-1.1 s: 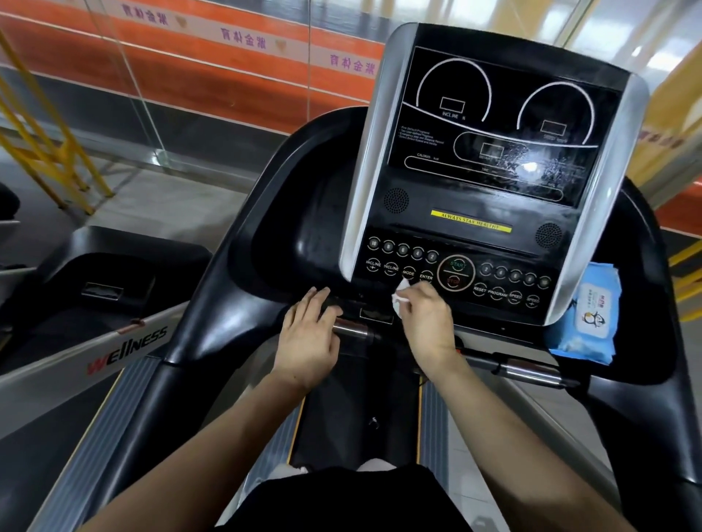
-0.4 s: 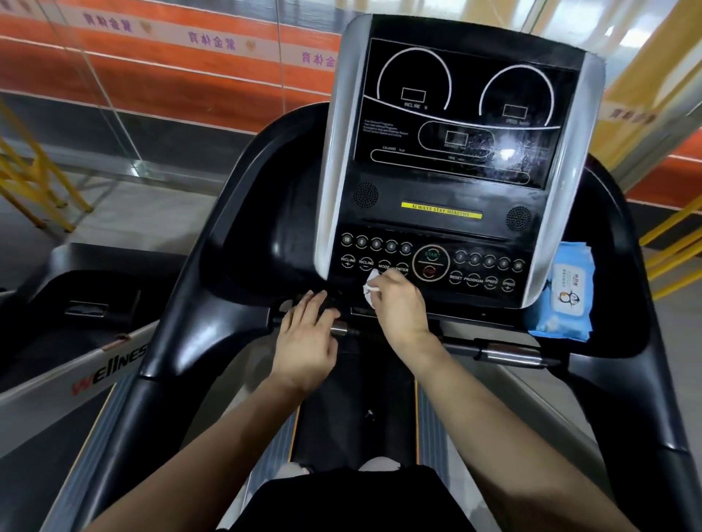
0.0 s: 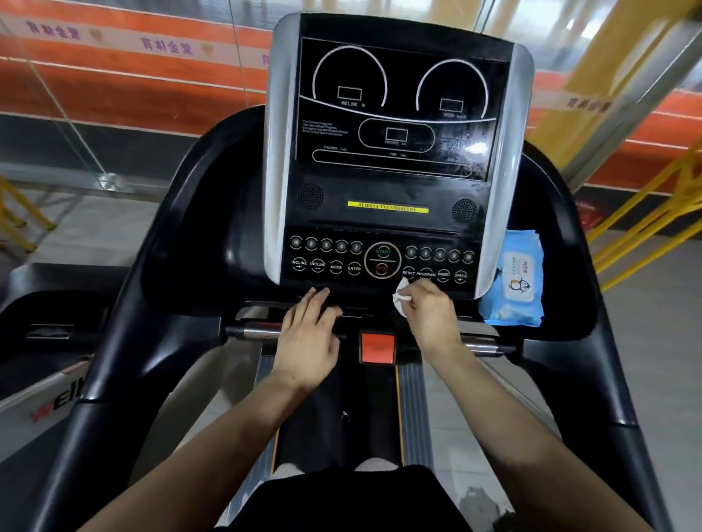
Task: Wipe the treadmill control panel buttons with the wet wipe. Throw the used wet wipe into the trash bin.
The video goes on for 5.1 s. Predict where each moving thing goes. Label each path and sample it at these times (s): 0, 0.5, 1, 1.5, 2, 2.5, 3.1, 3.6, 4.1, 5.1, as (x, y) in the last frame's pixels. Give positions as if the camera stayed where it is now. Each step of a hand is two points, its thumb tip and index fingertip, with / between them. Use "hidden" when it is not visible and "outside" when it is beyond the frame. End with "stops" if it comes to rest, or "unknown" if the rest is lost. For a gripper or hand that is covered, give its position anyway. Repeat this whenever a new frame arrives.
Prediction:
crumpled white wet wipe: (401, 296) (472, 298) (421, 293) (556, 406) outside hidden hidden outside outside outside
left hand: (326, 337)/(337, 315) (376, 329)/(386, 307) (375, 336)/(384, 312) (442, 389)/(458, 363) outside outside outside outside outside outside
right hand: (410, 302)/(402, 300) (481, 305)/(473, 296) (432, 297)/(422, 291) (566, 414)/(567, 406) outside unknown

